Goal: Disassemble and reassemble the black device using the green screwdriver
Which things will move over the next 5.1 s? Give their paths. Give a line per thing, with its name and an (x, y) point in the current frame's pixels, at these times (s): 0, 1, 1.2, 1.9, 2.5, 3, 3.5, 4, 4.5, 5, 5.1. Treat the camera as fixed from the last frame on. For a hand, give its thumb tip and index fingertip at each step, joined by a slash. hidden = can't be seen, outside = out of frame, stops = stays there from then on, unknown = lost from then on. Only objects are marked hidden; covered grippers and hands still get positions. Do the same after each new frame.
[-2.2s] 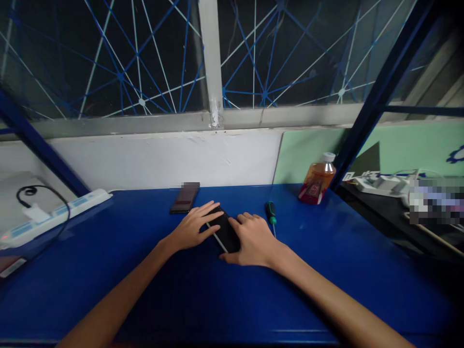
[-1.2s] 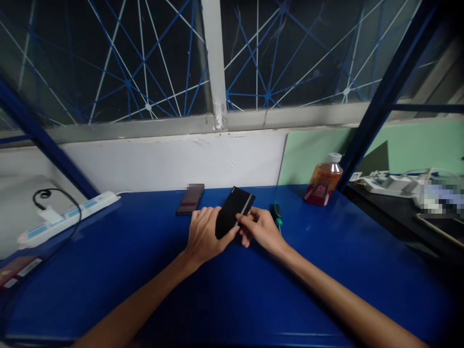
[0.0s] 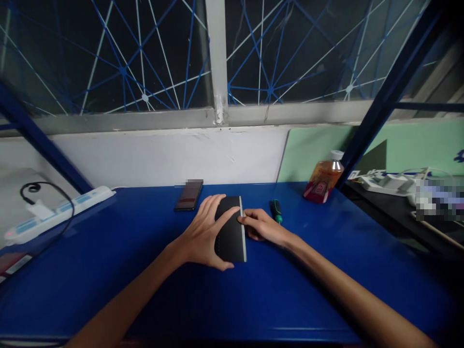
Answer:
left hand: (231, 265)/(239, 207) (231, 262)/(237, 208) (232, 263)/(238, 209) (232, 262)/(234, 205) (235, 263)/(235, 208) (239, 261)/(233, 207) (241, 258)/(236, 207) (241, 256)/(233, 203) (241, 256)/(236, 206) (241, 254)/(236, 207) (237, 249)/(235, 206)
right hand: (238, 217)/(246, 225) (242, 213)/(245, 225) (242, 214)/(244, 225) (239, 212)/(244, 225) (238, 215)/(231, 224) (233, 224)/(228, 226) (231, 227)/(228, 222) (230, 228)/(229, 225) (232, 224)/(226, 214) stops

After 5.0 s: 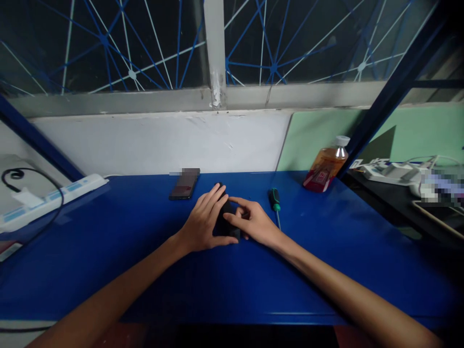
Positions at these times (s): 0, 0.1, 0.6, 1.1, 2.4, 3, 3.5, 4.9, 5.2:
black rectangular device: (228, 217) (225, 219) (216, 200) (218, 202) (221, 205) (224, 211) (232, 218) (227, 204) (227, 204)
left hand: (237, 242)/(232, 196) (232, 237)/(231, 195) (212, 213)/(221, 189) (208, 204)/(211, 193) (206, 204)/(210, 197) (214, 220)/(220, 193) (218, 217)/(229, 196) (216, 202)/(212, 189) (212, 202)/(214, 190)
right hand: (225, 215)/(224, 199) (225, 214)/(223, 200) (247, 188)/(242, 194) (248, 196)/(245, 188) (242, 202)/(238, 191) (241, 200)/(242, 206) (239, 206)/(250, 215) (238, 199)/(241, 206) (237, 200)/(242, 209)

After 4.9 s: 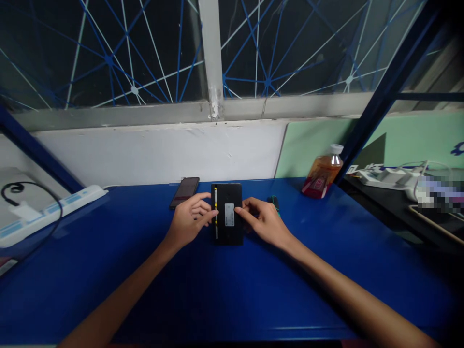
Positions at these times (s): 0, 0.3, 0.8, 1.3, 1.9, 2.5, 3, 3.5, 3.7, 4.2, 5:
black rectangular device: (228, 214) (227, 214) (224, 220) (221, 213) (211, 210) (216, 228) stops
green and black screwdriver: (276, 206) (276, 206) (276, 206) (276, 206) (276, 206) (276, 212) (277, 192) (265, 193) (263, 194) (269, 191) (264, 192)
left hand: (217, 212)/(212, 198) (213, 212)/(214, 199) (213, 213)/(214, 201) (222, 218)/(218, 199) (218, 225)/(214, 198) (218, 244)/(224, 218) (224, 240)/(231, 218) (234, 240)/(241, 226) (235, 240)/(241, 226) (237, 238)/(241, 225) (242, 223)/(243, 222)
right hand: (238, 208)/(242, 215) (238, 209)/(242, 218) (233, 216)/(244, 224) (235, 215)/(239, 223) (238, 213)/(241, 220) (267, 203)/(274, 207) (274, 178)/(276, 177) (264, 183)/(265, 175) (260, 186)/(262, 177) (268, 180)/(269, 172) (268, 179)/(268, 179)

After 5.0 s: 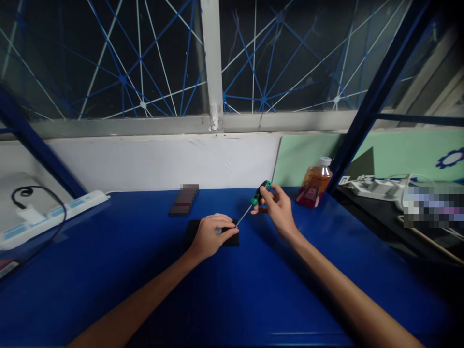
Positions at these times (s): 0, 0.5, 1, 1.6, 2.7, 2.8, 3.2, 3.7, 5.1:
black rectangular device: (213, 233) (213, 233) (215, 232) (216, 222) (216, 220) (216, 221) (219, 226) (219, 225) (216, 222)
green and black screwdriver: (257, 199) (257, 197) (268, 192) (265, 190) (260, 191) (262, 193) stops
left hand: (238, 229)/(239, 229) (235, 226)/(237, 226) (241, 247)/(239, 213) (235, 234)/(231, 196) (233, 231)/(228, 194) (234, 232)/(229, 196) (236, 242)/(236, 209) (235, 239)/(234, 204) (229, 234)/(228, 206)
right hand: (262, 188)/(263, 188) (261, 189)/(264, 184) (272, 181)/(277, 180) (274, 181)/(279, 179) (268, 185)/(278, 182) (267, 187)/(276, 182) (267, 188)/(271, 187) (267, 186)/(268, 190) (271, 189)/(271, 181)

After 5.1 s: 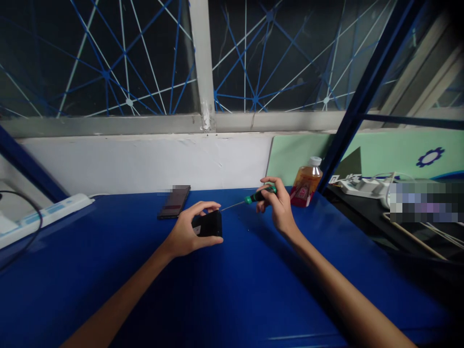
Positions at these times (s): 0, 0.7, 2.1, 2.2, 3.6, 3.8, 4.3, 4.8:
left hand: (220, 238)/(219, 209) (223, 240)/(223, 210) (225, 244)/(223, 217) (225, 244)/(223, 217) (223, 240)/(220, 215) stops
right hand: (263, 190)/(263, 183) (259, 190)/(263, 187) (264, 193)/(264, 185) (264, 193)/(264, 184) (256, 190)/(261, 192) (259, 191)/(260, 188) stops

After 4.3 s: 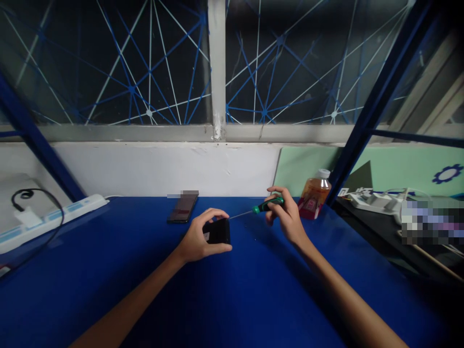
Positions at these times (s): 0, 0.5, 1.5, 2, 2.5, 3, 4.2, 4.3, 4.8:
black rectangular device: (215, 233) (215, 234) (217, 246) stops
left hand: (230, 247)/(228, 221) (230, 249)/(228, 222) (235, 263)/(238, 232) (236, 263)/(240, 229) (235, 239)/(233, 226) (231, 234)/(230, 233) (228, 231)/(232, 232) (229, 233)/(234, 224) (232, 261)/(240, 228)
right hand: (270, 201)/(270, 191) (266, 200)/(270, 194) (266, 202)/(272, 201) (266, 201)/(272, 201) stops

